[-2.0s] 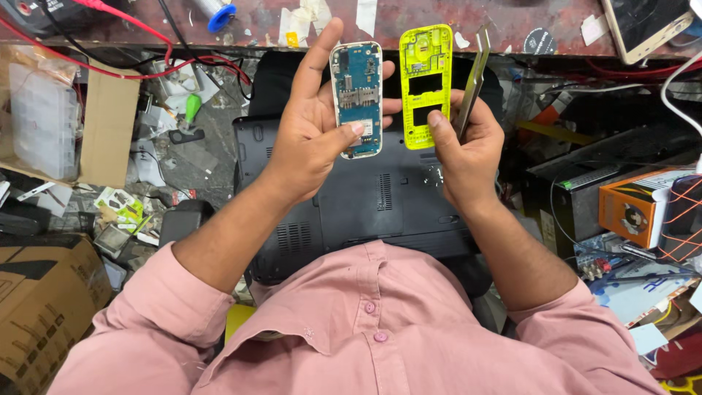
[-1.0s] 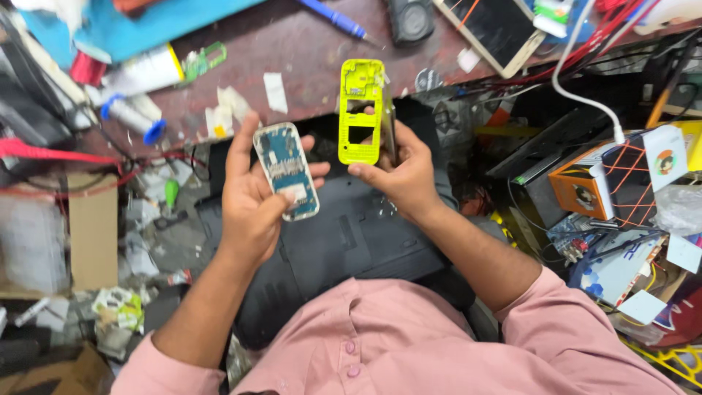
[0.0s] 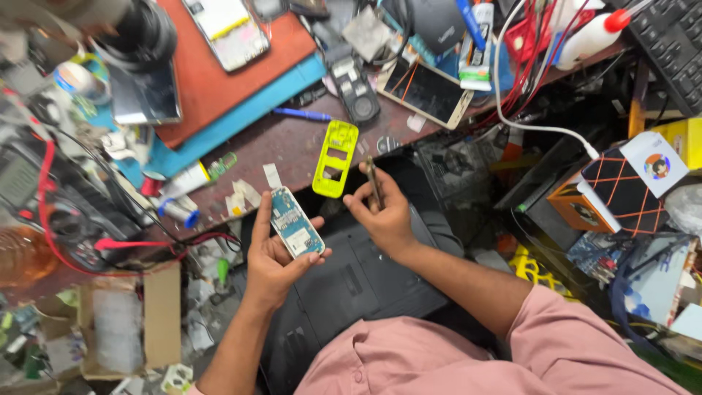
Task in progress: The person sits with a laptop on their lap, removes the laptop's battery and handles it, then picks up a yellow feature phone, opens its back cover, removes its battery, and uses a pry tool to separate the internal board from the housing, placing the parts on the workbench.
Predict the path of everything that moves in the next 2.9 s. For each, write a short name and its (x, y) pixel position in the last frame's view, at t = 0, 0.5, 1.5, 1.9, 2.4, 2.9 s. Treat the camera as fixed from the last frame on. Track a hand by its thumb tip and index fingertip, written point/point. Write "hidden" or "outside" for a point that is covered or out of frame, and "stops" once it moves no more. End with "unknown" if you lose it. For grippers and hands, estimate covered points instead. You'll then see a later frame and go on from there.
white phone body with blue circuit board: (295, 225) (260, 192) (255, 168) stops
metal tweezers: (375, 187) (361, 190) (320, 237) (293, 229) (335, 242) (330, 241)
black feature phone without back cover: (351, 81) (351, 81) (351, 81) (351, 81) (345, 78) (313, 93)
left hand: (313, 256)/(265, 192) (279, 222)/(226, 168) (323, 237)/(320, 217) (312, 235)/(316, 235) (337, 253)/(328, 232) (332, 256)/(327, 232)
right hand: (349, 200)/(364, 165) (347, 206)/(351, 181) (345, 244)/(331, 219) (346, 216)/(343, 209) (347, 98)/(366, 34) (322, 111)/(318, 79)

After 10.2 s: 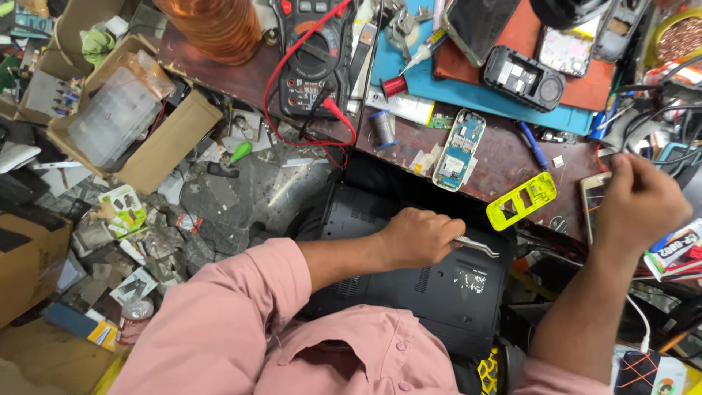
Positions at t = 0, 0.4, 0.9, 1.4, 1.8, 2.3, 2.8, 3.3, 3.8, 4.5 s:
metal tweezers: (469, 244) (470, 248) (473, 256) (466, 270) (478, 246) (469, 271) (443, 273) (435, 279) (430, 289) (428, 288)
gold smartphone with rubber band: (596, 208) (596, 208) (596, 208) (596, 208) (596, 208) (596, 208) (596, 208) (588, 220) (580, 210) (578, 195)
left hand: (459, 246)/(452, 235) (460, 250)/(449, 239) (463, 248)/(464, 240) (475, 265)/(458, 249) (478, 257)/(465, 239) (474, 274)/(472, 257) (458, 286)/(461, 269) (426, 280)/(430, 271) (421, 290)/(419, 278) (420, 291)/(419, 279)
right hand: (619, 171)/(625, 162) (636, 145)/(644, 127) (477, 246)/(465, 247) (527, 229)/(521, 225) (563, 183)/(566, 177) (447, 273)/(449, 260) (437, 275)/(444, 261) (558, 234)/(585, 223) (563, 225)/(585, 215) (558, 197)/(590, 189)

